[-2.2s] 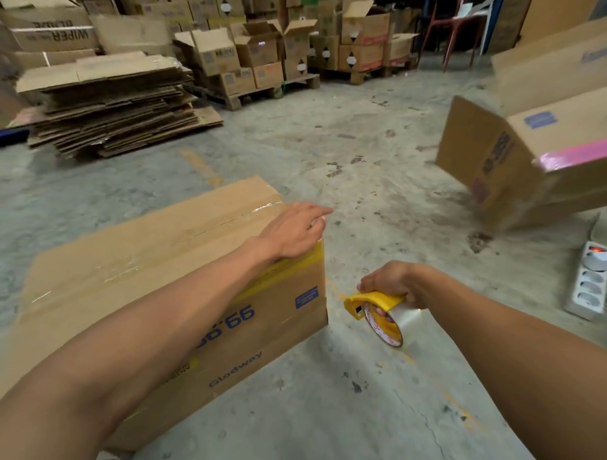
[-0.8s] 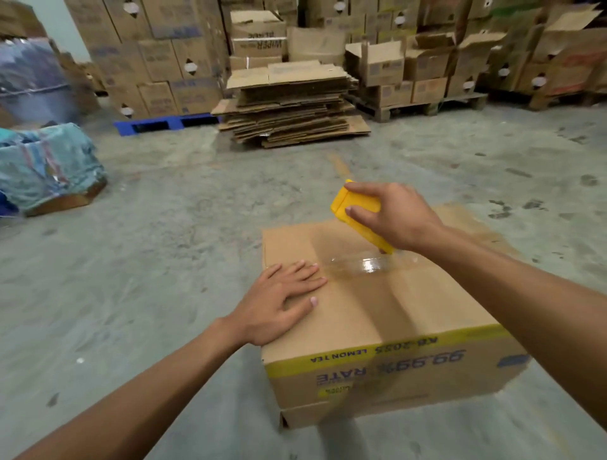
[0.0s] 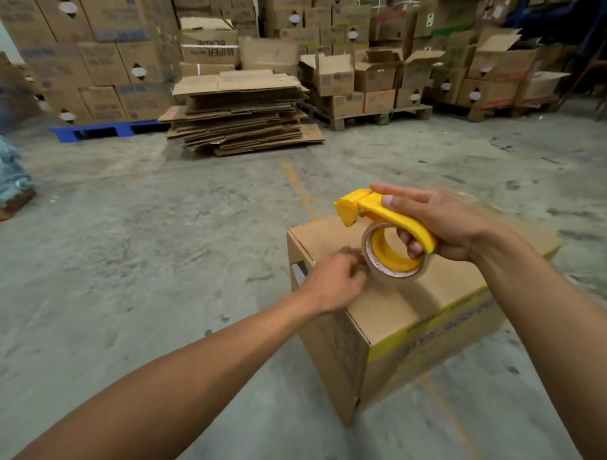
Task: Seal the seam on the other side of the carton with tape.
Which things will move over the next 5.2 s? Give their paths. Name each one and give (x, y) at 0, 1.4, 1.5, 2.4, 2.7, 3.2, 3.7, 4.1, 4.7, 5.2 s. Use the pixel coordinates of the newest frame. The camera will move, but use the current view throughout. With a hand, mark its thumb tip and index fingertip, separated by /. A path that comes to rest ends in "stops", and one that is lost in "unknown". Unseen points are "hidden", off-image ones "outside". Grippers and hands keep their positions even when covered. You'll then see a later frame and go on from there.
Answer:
brown carton with yellow stripe: (413, 294) (400, 292) stops
yellow tape dispenser with tape roll: (389, 235) (419, 279) (435, 283) (359, 272) (344, 267) (342, 267) (345, 270) (344, 276) (385, 325) (389, 333)
left hand: (361, 270)/(365, 273) (338, 260)/(341, 258) (318, 247)/(323, 244) (299, 222)/(297, 223) (293, 221)/(296, 226) (292, 231)/(293, 234) (284, 208)/(295, 206) (310, 239)/(322, 225) (309, 238)/(323, 224) (373, 266)/(387, 248)
right hand: (382, 201)/(368, 187) (418, 243)/(385, 228) (428, 244)/(392, 230) (334, 243)/(331, 226) (320, 241)/(319, 225) (317, 241)/(317, 228) (321, 243)/(323, 230) (322, 243)/(320, 235) (361, 283)/(357, 265) (362, 289)/(359, 278)

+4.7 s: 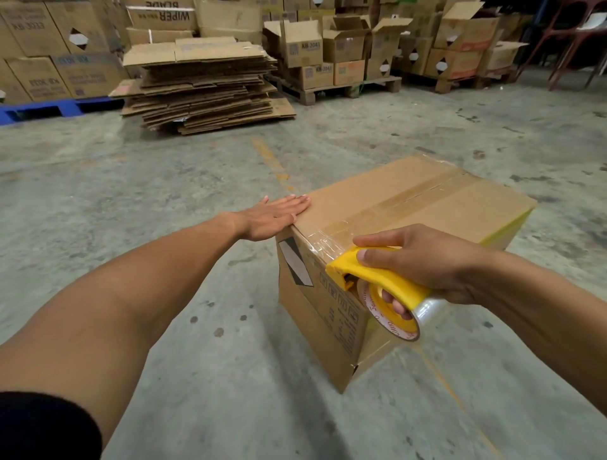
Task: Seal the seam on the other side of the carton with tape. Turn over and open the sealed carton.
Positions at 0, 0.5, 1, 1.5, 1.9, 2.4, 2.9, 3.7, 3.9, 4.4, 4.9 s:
yellow tape dispenser with tape roll: (385, 292) (389, 300) (420, 344) (435, 350) (451, 377) outside outside (347, 459) outside hidden hidden
left hand: (295, 213)/(308, 198) (363, 237)/(375, 218) (360, 237)/(371, 218) (381, 265)/(397, 243) (384, 266)/(399, 242) (401, 305)/(410, 266) (387, 279)/(331, 240) (342, 241)/(295, 236) (342, 239)/(295, 235) (343, 236)/(299, 228) (291, 227)/(279, 220)
right hand: (358, 253)/(350, 236) (359, 258)/(353, 248) (390, 296)/(377, 276) (404, 301)/(386, 276) (420, 318)/(404, 300) (398, 415)/(396, 407) (381, 420)/(381, 412) outside (357, 412)/(341, 416) (430, 195)/(434, 185) (391, 224)/(417, 209)

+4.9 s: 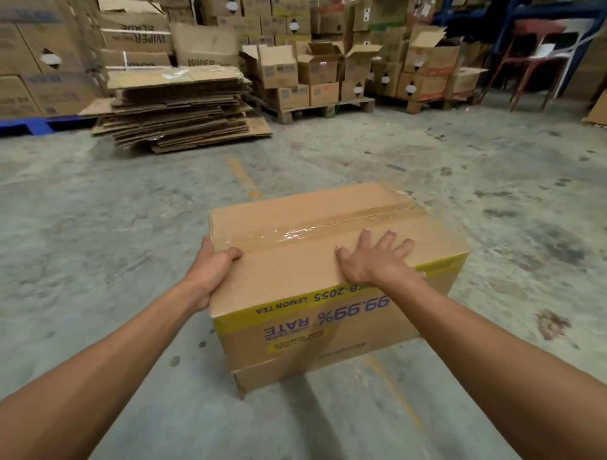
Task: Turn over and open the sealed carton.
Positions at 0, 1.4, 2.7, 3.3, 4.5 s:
brown carton with yellow stripe: (332, 280) (236, 320) (211, 272) (215, 271) (210, 272)
left hand: (241, 250)/(230, 242) (131, 245)/(124, 247) (75, 271)/(81, 285) (112, 265)/(97, 263) (134, 351)/(105, 335)
right hand: (341, 244)/(369, 228) (304, 225)/(323, 208) (298, 214)/(300, 214) (278, 215)/(297, 201) (293, 289)/(304, 270)

